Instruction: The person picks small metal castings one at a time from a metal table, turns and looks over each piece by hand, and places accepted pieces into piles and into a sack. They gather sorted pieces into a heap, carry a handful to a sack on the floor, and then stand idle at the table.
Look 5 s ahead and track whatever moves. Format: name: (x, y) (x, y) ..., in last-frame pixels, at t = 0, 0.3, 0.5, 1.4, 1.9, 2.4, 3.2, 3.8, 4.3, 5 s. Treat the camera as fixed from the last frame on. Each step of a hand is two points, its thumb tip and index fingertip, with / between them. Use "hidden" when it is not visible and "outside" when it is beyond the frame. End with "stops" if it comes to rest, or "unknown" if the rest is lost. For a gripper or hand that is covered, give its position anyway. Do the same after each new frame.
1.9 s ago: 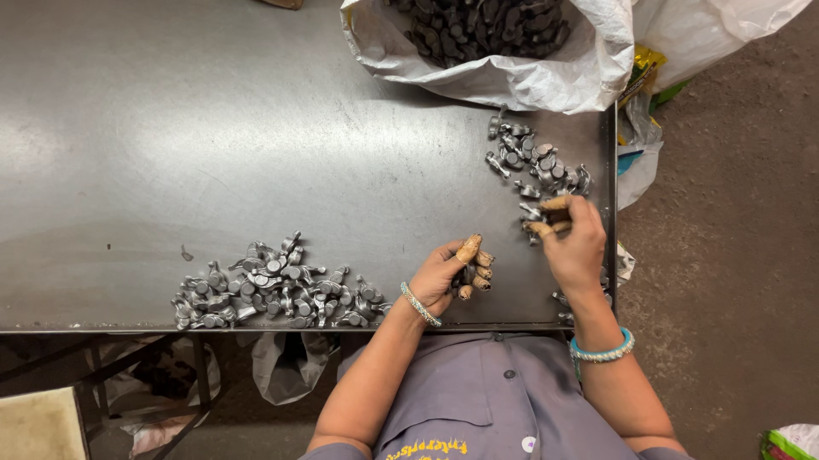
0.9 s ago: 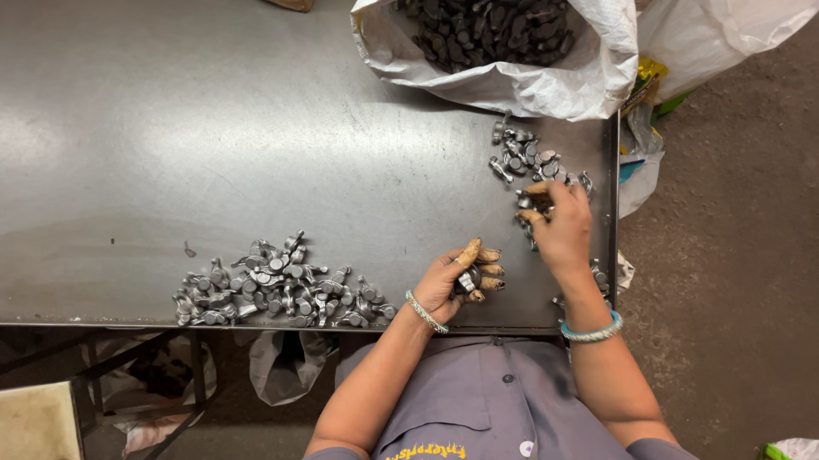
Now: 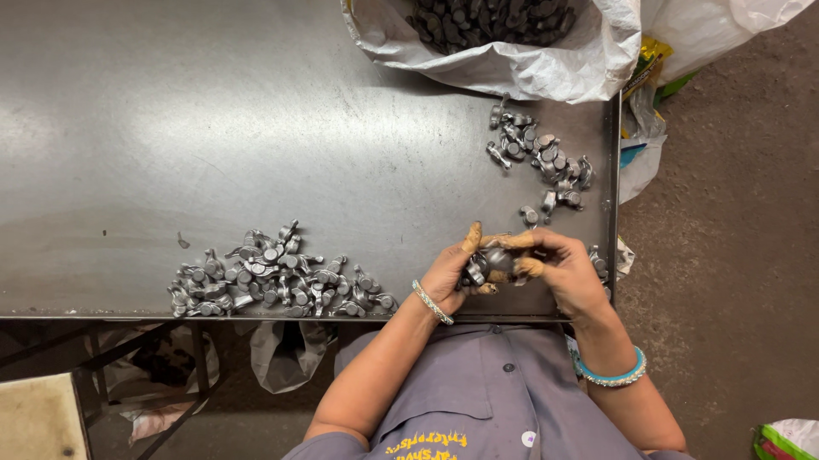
small metal casting: (530, 215) (531, 216) (530, 220) (529, 240) (510, 259) (392, 267) stops
small metal casting: (549, 202) (549, 202) (549, 202) (549, 202) (549, 202) (545, 210) (536, 231) (490, 267) (484, 267) hidden
small metal casting: (569, 199) (569, 199) (569, 199) (569, 199) (569, 199) (569, 199) (569, 199) (570, 198) (544, 223) (495, 247)
left hand: (474, 229)/(504, 240) (480, 239)/(500, 246) (486, 253)/(500, 245) (490, 260)/(499, 250) (461, 257)/(472, 251) (464, 245)/(476, 240) (483, 252)/(497, 247) (485, 245)/(509, 257) (480, 245)/(504, 255) (477, 232)/(500, 232)
right hand: (517, 261)/(510, 241) (525, 235)/(534, 203) (529, 233)/(532, 208) (548, 239)/(539, 222) (508, 258)/(506, 243) (533, 215)/(546, 198) (557, 238)/(548, 216) (576, 211)/(585, 188) (558, 232)/(556, 214) (513, 250)/(510, 236)

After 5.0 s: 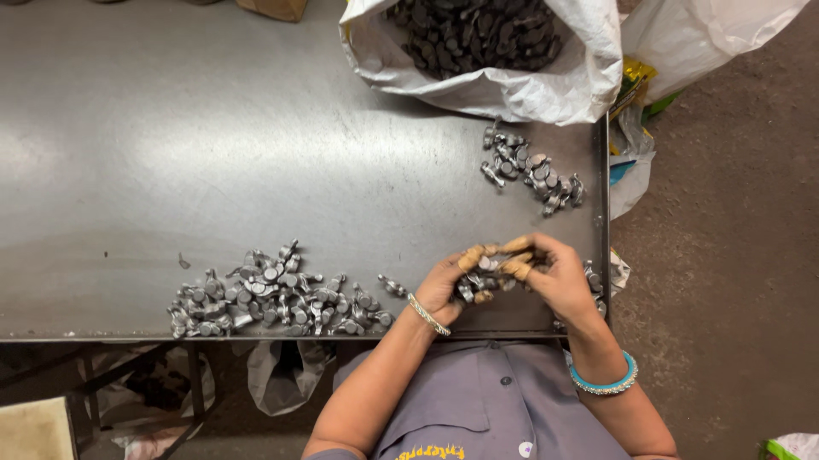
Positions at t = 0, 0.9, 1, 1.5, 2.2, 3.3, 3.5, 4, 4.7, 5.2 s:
small pile of metal castings: (531, 170) (525, 171) (517, 188) (478, 239) (472, 232) stops
small metal casting: hidden hidden hidden hidden (476, 275) (445, 287) (441, 287) (461, 295) hidden hidden
small metal casting: hidden hidden hidden hidden hidden (505, 259) (504, 260) (503, 281) hidden hidden
small metal casting: hidden hidden hidden hidden hidden hidden hidden (509, 240) (502, 271) (518, 272)
left hand: (474, 249)/(497, 248) (497, 180)/(512, 133) (492, 199)/(506, 153) (433, 282)/(427, 254) (357, 318)/(352, 310) (448, 250)/(466, 271) (444, 253)/(461, 272) (467, 260)/(486, 273) (469, 271)/(469, 270) (471, 274)/(469, 273)
right hand: (510, 266)/(506, 252) (527, 213)/(542, 158) (521, 227)/(529, 174) (498, 277)/(492, 243) (477, 292)/(489, 270) (508, 279)/(523, 253) (508, 272)/(520, 253) (523, 277)/(506, 271) (505, 285)/(505, 258) (528, 269)/(519, 261)

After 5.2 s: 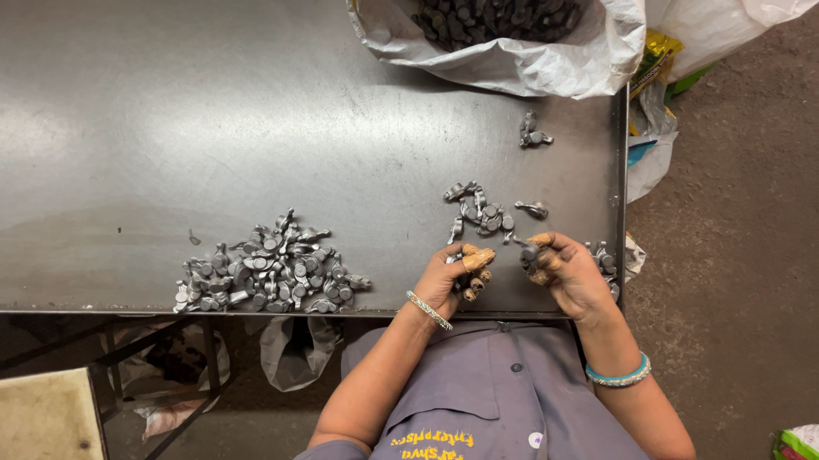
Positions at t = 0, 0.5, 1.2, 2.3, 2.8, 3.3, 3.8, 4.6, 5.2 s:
small metal casting: (532, 210) (532, 210) hidden (533, 194) (540, 205) (487, 273) hidden hidden hidden
small metal casting: hidden hidden hidden (526, 211) (526, 211) (525, 211) (555, 218) (482, 263) hidden
handful of metal castings: (466, 277) (473, 274) (479, 272) (483, 278) (483, 276) (483, 278) (486, 279) (476, 273) (473, 69)
left hand: (480, 256)/(478, 255) (475, 239)/(499, 252) (481, 238)/(501, 245) (491, 249)/(502, 257) (489, 247)/(510, 247) (492, 246)/(508, 254) (495, 256)/(511, 250) (472, 243)/(493, 249) (443, 44)/(464, 28)
right hand: (540, 251)/(530, 243) (526, 247)/(514, 239) (558, 221)/(557, 205) (553, 210)/(543, 187) (556, 211)/(548, 196) (524, 221)/(518, 199) (574, 215)/(564, 198) (513, 235)/(517, 207) (507, 245)/(506, 229)

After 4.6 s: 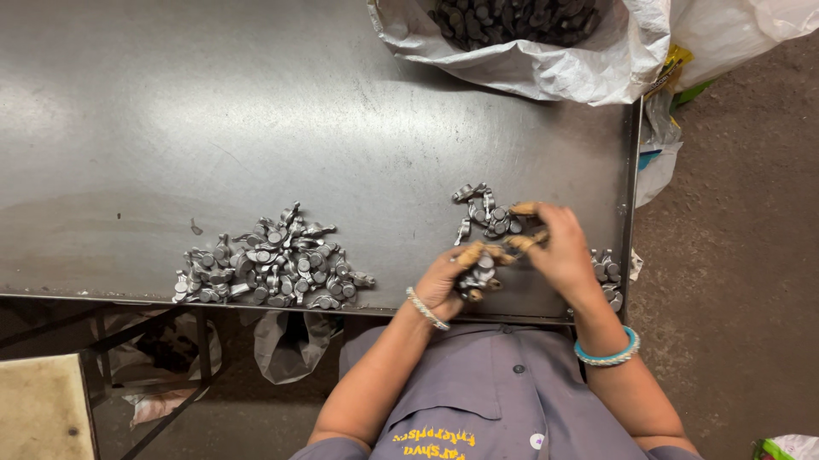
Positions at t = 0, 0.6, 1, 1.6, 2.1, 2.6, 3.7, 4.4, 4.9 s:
handful of metal castings: (477, 275) (487, 69) hidden hidden hidden hidden hidden hidden hidden
small metal casting: hidden (499, 237) (525, 235) (511, 251) (481, 254) (442, 239) hidden hidden hidden
small metal casting: hidden hidden hidden hidden hidden hidden (483, 214) (519, 218) (475, 243)
handful of metal castings: hidden hidden hidden hidden hidden (439, 240) (443, 253) (449, 241) (466, 256)
left hand: (476, 245)/(496, 251) (458, 42)/(479, 26) (504, 198)/(496, 172) (485, 258)/(487, 246) (447, 238)/(461, 245) (417, 216)/(434, 225) (467, 253)/(469, 245) (460, 244)/(454, 220) (460, 224)/(479, 233)
right hand: (516, 238)/(522, 210) (509, 248)/(510, 232) (534, 235)/(538, 220) (528, 251)/(518, 236) (508, 264)/(509, 239) (526, 252)/(522, 235) (494, 224)/(491, 197) (530, 227)/(531, 213) (512, 217)/(501, 200)

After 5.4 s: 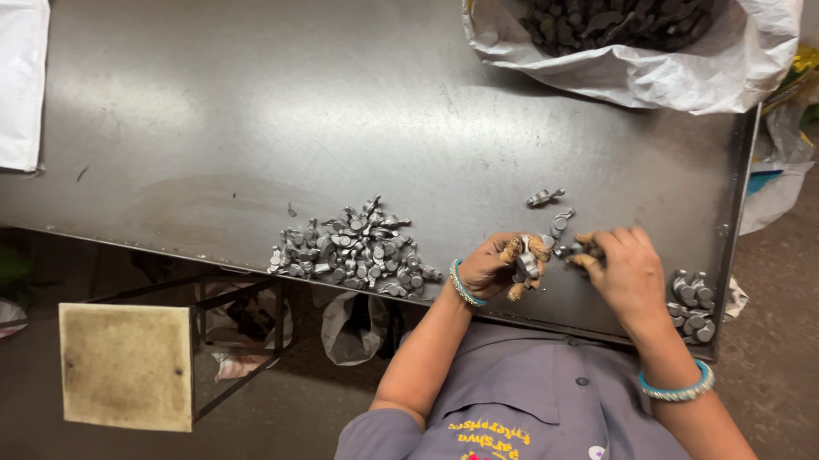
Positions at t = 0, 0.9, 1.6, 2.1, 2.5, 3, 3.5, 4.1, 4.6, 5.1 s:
handful of metal castings: (525, 263) (534, 258) (390, 244) hidden hidden hidden hidden hidden hidden hidden
small metal casting: (575, 252) (577, 262) (589, 265) (588, 263) (506, 271) (501, 256) (588, 56) hidden hidden hidden
small metal casting: (561, 222) (561, 222) (561, 222) (561, 222) (565, 229) (570, 287) hidden hidden hidden hidden
small metal casting: hidden hidden (543, 244) (543, 244) (543, 244) (543, 244) (540, 231) (577, 248) (571, 260) (549, 262)
left hand: (517, 252)/(543, 245) (529, 251)/(553, 245) (382, 247)/(388, 230) (509, 235)/(524, 241) (517, 241)/(530, 245) (506, 221)/(520, 226) (579, 2)/outside (565, 267)/(552, 222) (550, 273)/(546, 253) (532, 263)/(530, 257)
right hand: (579, 259)/(581, 237) (584, 275)/(581, 253) (589, 276)/(606, 257) (603, 267)/(582, 250) (561, 240)/(547, 221) (569, 298)/(558, 283) (534, 252)/(522, 231) (599, 249)/(610, 234) (594, 268)/(606, 249) (563, 258)/(565, 238)

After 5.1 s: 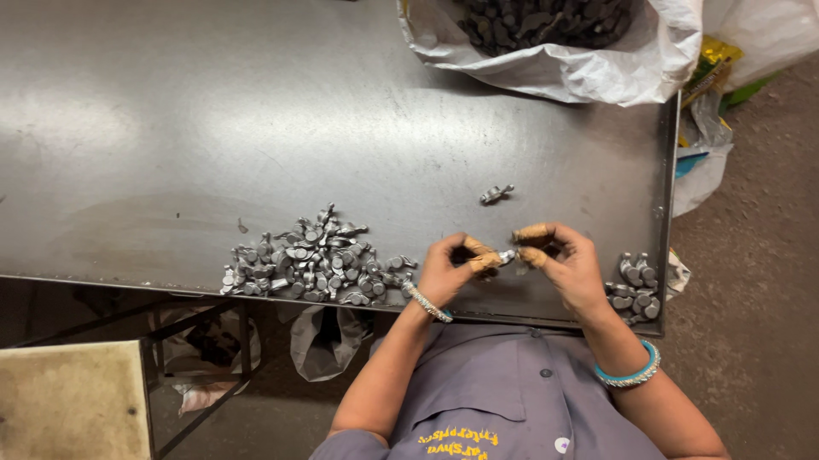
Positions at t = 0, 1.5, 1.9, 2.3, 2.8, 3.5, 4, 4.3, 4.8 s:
small metal casting: (495, 194) (524, 251) (526, 252) hidden hidden hidden hidden hidden hidden
large heap of metal castings: (316, 263) (316, 263) (316, 263) (316, 263) (327, 266) (360, 236) (417, 186) (421, 165) (385, 172)
left hand: (492, 258)/(490, 253) (503, 254)/(499, 251) (503, 261)/(501, 251) (495, 244)/(489, 227) (319, 256)/(266, 214) (356, 242)/(321, 175) (435, 215)/(404, 160) (478, 164)/(446, 142) (399, 139)/(428, 125)
right hand: (521, 251)/(521, 231) (550, 247)/(534, 239) (548, 251)/(536, 239) (530, 247)/(522, 232) (448, 265)/(437, 205) (424, 248)/(409, 184) (457, 223)/(462, 150) (463, 184)/(458, 135) (417, 189)/(400, 158)

